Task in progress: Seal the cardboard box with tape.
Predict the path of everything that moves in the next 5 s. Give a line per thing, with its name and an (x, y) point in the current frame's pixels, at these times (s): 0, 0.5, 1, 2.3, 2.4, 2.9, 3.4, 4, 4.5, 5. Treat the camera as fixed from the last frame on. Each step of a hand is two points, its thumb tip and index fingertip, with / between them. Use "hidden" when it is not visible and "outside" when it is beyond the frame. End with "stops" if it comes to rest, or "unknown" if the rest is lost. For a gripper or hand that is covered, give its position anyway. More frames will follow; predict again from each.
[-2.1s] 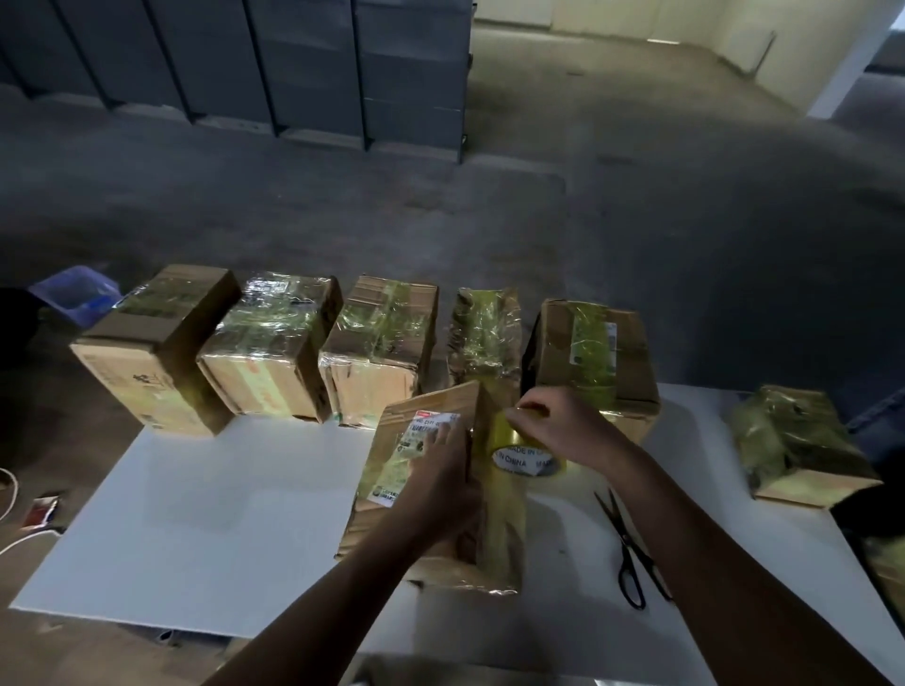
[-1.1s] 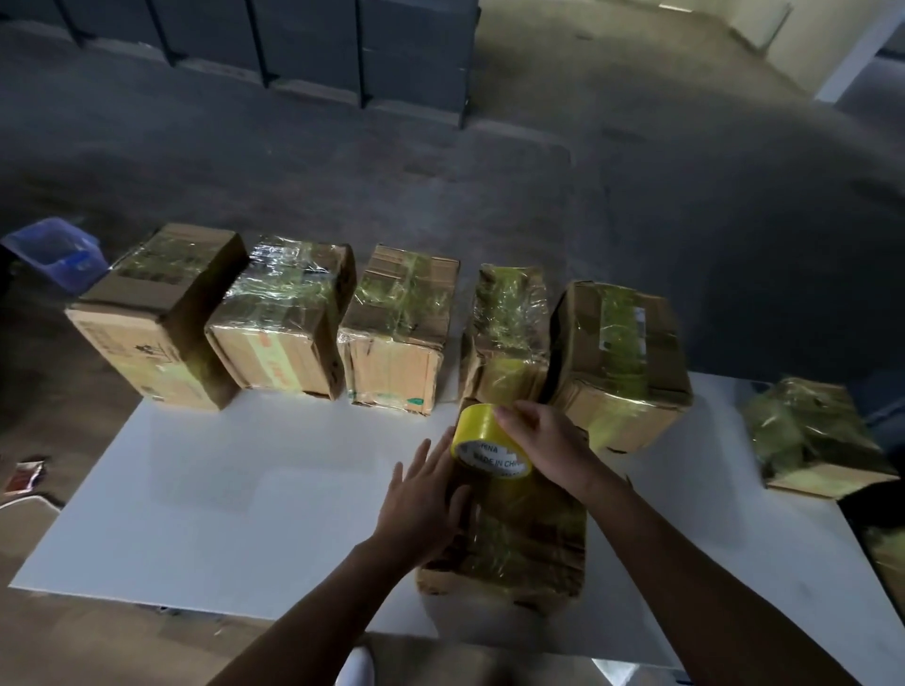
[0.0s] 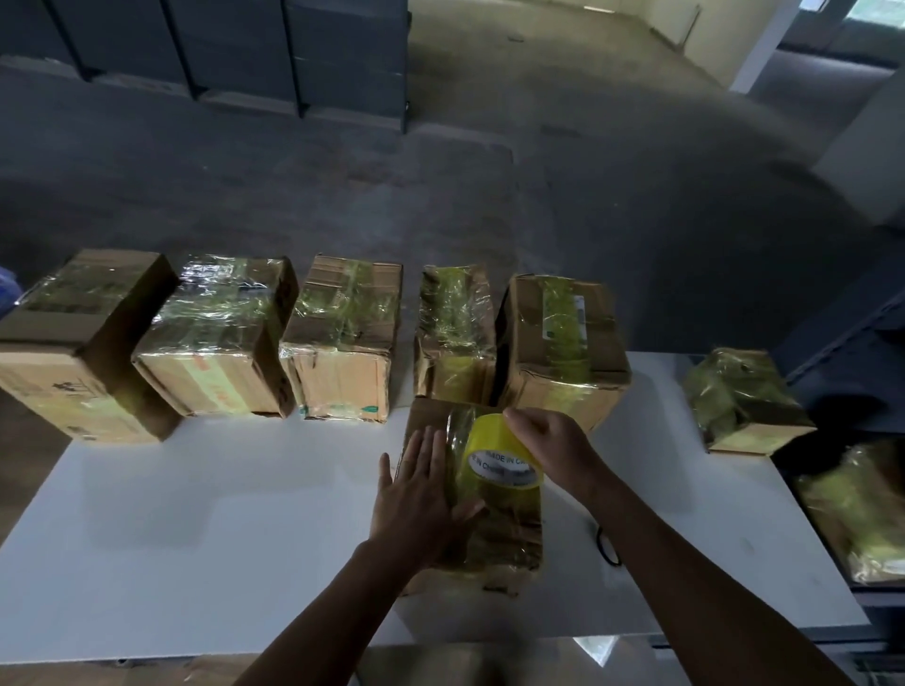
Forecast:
cardboard box with slanted shipping label: (471, 502) (468, 492) (468, 489) (430, 489) (428, 489) (435, 495) (439, 508) (444, 499) (447, 499) (447, 491)
yellow tape roll: (503, 454) (544, 454) (593, 465) (510, 435) (492, 428) (443, 423) (420, 426) (481, 426) (516, 426) (513, 422)
left hand: (482, 494)/(438, 427) (523, 481)/(496, 412) (532, 498)/(500, 428) (456, 460)/(441, 397) (441, 457)/(425, 396) (394, 466)/(383, 421) (390, 469)/(388, 417) (449, 462)/(422, 403) (458, 474)/(425, 412) (491, 465)/(451, 404)
right hand: (503, 412)/(501, 435) (531, 406)/(563, 435) (570, 434)/(611, 455) (495, 393)/(514, 420) (478, 385)/(495, 413) (420, 380)/(429, 398) (423, 383)/(431, 401) (461, 379)/(480, 410) (496, 382)/(529, 410) (532, 385)/(516, 384)

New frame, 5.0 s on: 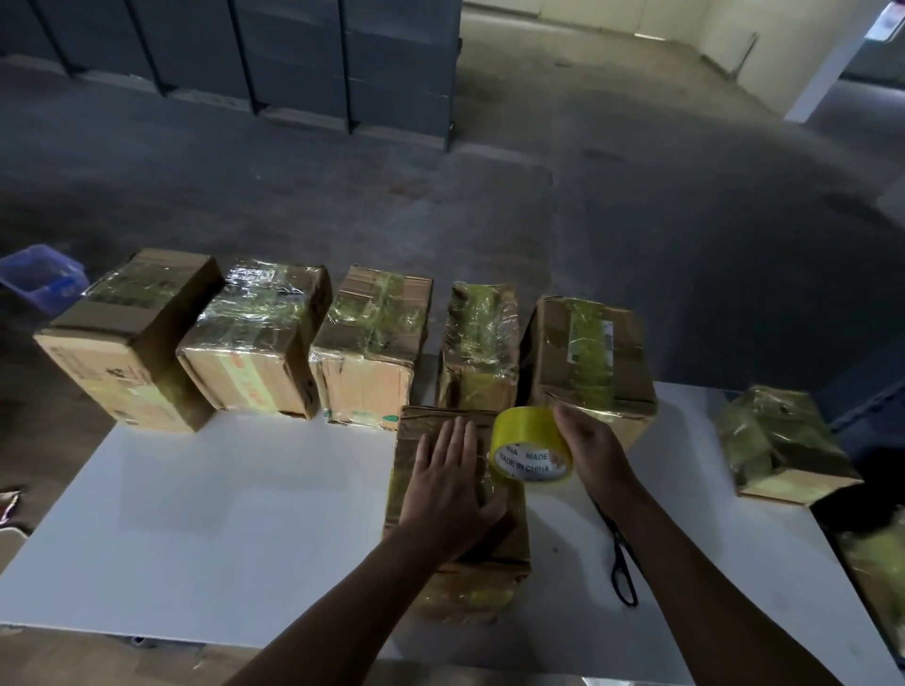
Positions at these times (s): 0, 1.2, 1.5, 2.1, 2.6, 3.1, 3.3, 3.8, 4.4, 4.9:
cardboard box with slanted shipping label: (460, 509) (439, 511) (439, 507) (435, 518) (428, 519) (433, 514) (431, 512) (431, 510) (425, 506) (422, 507)
yellow tape roll: (530, 446) (538, 495) (523, 461) (448, 447) (414, 447) (467, 462) (461, 462) (506, 460) (561, 483) (531, 511)
left hand: (506, 487)/(470, 421) (506, 495)/(482, 431) (490, 467)/(469, 421) (396, 472)/(393, 430) (388, 489)/(379, 437) (402, 473)/(393, 427) (428, 487)/(420, 430) (437, 483)/(421, 429) (475, 500)/(453, 438) (507, 503)/(473, 450)
right hand: (553, 410)/(537, 407) (539, 457)/(541, 487) (528, 422)/(537, 454) (435, 406)/(454, 433) (421, 410)/(426, 439) (449, 417)/(479, 448) (455, 420)/(463, 447) (488, 420)/(527, 445) (540, 446)/(581, 472) (516, 468)/(533, 498)

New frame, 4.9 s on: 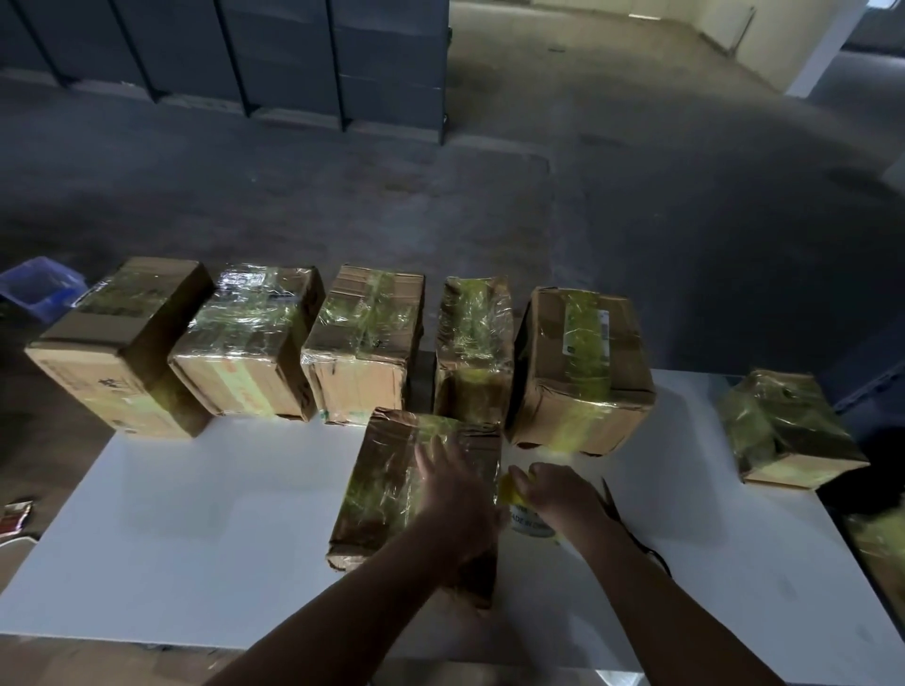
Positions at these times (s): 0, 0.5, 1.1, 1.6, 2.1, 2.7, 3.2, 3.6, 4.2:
cardboard box with slanted shipping label: (419, 505) (419, 509) (405, 510) (394, 507) (404, 500) (427, 507) stops
yellow tape roll: (529, 505) (533, 505) (523, 507) (519, 500) (504, 445) (458, 441) (434, 446) (421, 438) (456, 448)
left hand: (504, 498)/(469, 446) (506, 509)/(483, 444) (479, 512)/(459, 446) (460, 497)/(452, 452) (448, 469)/(432, 422) (401, 470)/(402, 404) (385, 482)/(396, 422) (382, 476)/(388, 422) (436, 473)/(414, 415)
right hand: (512, 463)/(531, 492) (517, 465)/(536, 498) (517, 465)/(530, 497) (517, 455)/(532, 493) (494, 397)/(518, 429) (452, 391)/(466, 420) (426, 396)/(446, 428) (430, 397)/(442, 433) (454, 396)/(464, 430)

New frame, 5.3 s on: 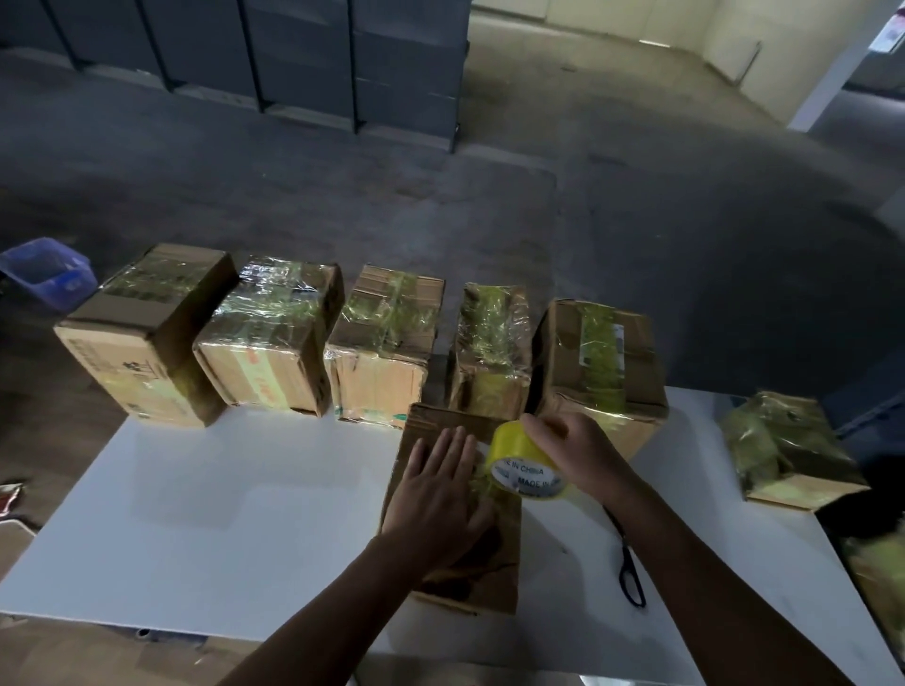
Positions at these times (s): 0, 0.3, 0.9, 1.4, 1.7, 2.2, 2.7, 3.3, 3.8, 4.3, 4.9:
cardboard box with slanted shipping label: (454, 506) (453, 506) (451, 502) (451, 503) (441, 505) (457, 518) (460, 511) (463, 493) stops
yellow tape roll: (526, 461) (541, 466) (568, 497) (546, 501) (542, 513) (559, 582) (541, 581) (512, 602) stops
black-handled scissors: (626, 554) (626, 554) (626, 554) (626, 554) (626, 554) (626, 554) (626, 554) (626, 554) (626, 554) (629, 545) (586, 543)
left hand: (494, 494)/(474, 428) (498, 498)/(471, 428) (527, 512)/(498, 442) (534, 518)/(516, 451) (511, 534)/(531, 483) (488, 584)/(538, 535) (487, 557)/(499, 464) (502, 543)/(513, 462) (645, 533)/(651, 504) (635, 547)/(640, 526) (569, 544)/(584, 533)
right hand: (519, 415)/(540, 452) (532, 426)/(558, 459) (558, 458)/(584, 486) (534, 461)/(547, 492) (540, 482)/(545, 506) (529, 537)/(546, 558) (530, 553)/(542, 571) (517, 556)/(516, 570) (612, 539)/(610, 557) (633, 563)/(643, 553) (585, 572)/(581, 550)

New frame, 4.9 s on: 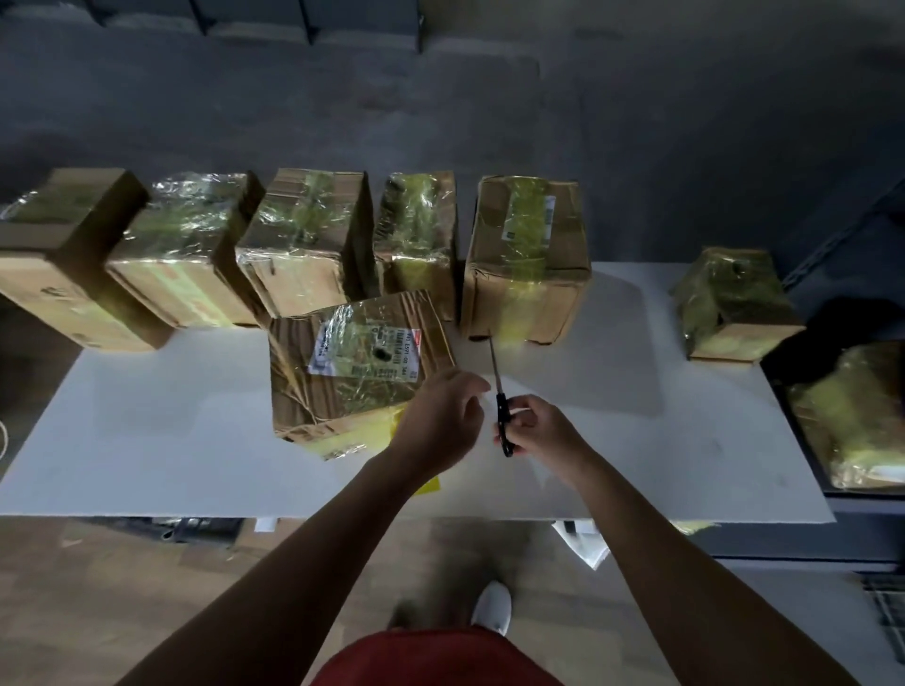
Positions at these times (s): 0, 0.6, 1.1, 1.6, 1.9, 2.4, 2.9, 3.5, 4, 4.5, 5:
yellow tape roll: (417, 460) (411, 451) (394, 456) (373, 466) (397, 450) (392, 446) (397, 458) stops
black-handled scissors: (502, 403) (460, 420) (433, 414) (453, 431) (457, 452) (424, 357) (429, 362) (467, 428) (463, 421) (444, 415) (450, 412)
left hand: (469, 398)/(485, 388) (412, 432)/(383, 416) (400, 447)/(373, 412) (375, 455)/(354, 398) (400, 442)/(376, 392) (395, 420)/(370, 388) (399, 430)/(374, 394) (404, 439)/(374, 393) stops
right hand: (501, 428)/(501, 412) (451, 458)/(451, 421) (435, 448)/(432, 424) (454, 458)/(450, 438) (452, 479)/(450, 457) (438, 389)/(441, 347) (440, 387)/(445, 344) (471, 460)/(469, 436) (463, 448)/(469, 436) (444, 442)/(454, 432) (448, 439)/(453, 427)

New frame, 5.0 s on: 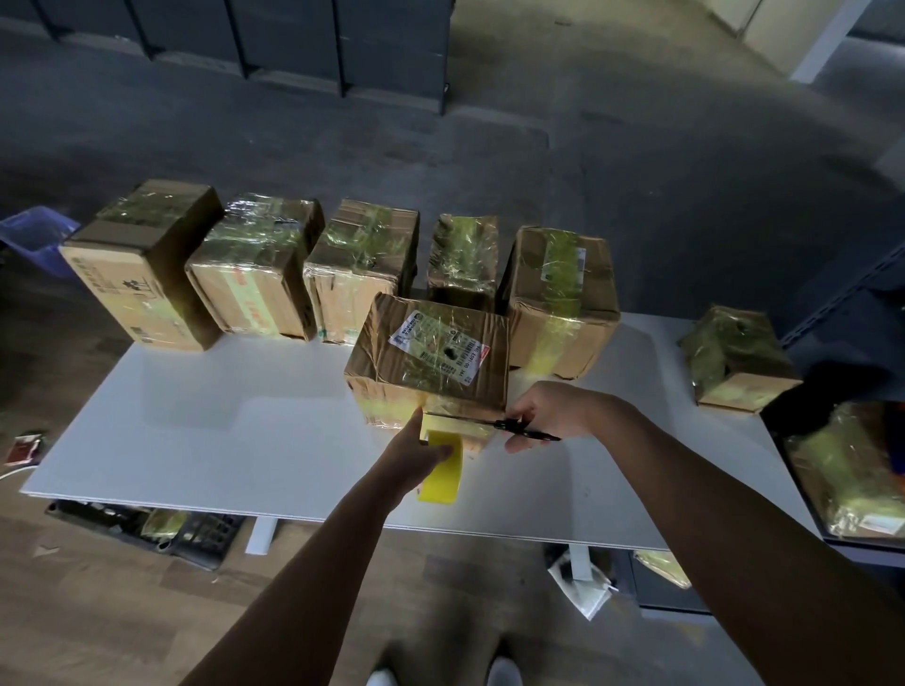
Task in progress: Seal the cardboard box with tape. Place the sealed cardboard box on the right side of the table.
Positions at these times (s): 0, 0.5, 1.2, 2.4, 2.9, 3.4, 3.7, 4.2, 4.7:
cardboard box with slanted shipping label: (428, 366) (428, 366) (428, 366) (428, 366) (428, 366) (428, 364) (429, 364) (426, 372) (422, 388)
yellow tape roll: (440, 468) (439, 477) (520, 486) (581, 434) (556, 424) stops
black-handled scissors: (501, 424) (508, 431) (593, 464) (605, 451) stops
left hand: (450, 450)/(423, 407) (454, 462)/(421, 407) (533, 494)/(521, 470) (549, 439)/(522, 408) (508, 407)/(508, 406) (449, 411)/(445, 396) (442, 433)/(460, 386) (460, 424)/(446, 359) (442, 372)/(412, 315)
right hand: (499, 448)/(501, 438) (513, 456)/(518, 450) (588, 485)/(610, 483) (586, 399)/(582, 397) (513, 364)/(512, 373) (502, 371)/(508, 386) (478, 377)/(502, 387) (487, 375)/(497, 390) (489, 371)/(495, 370)

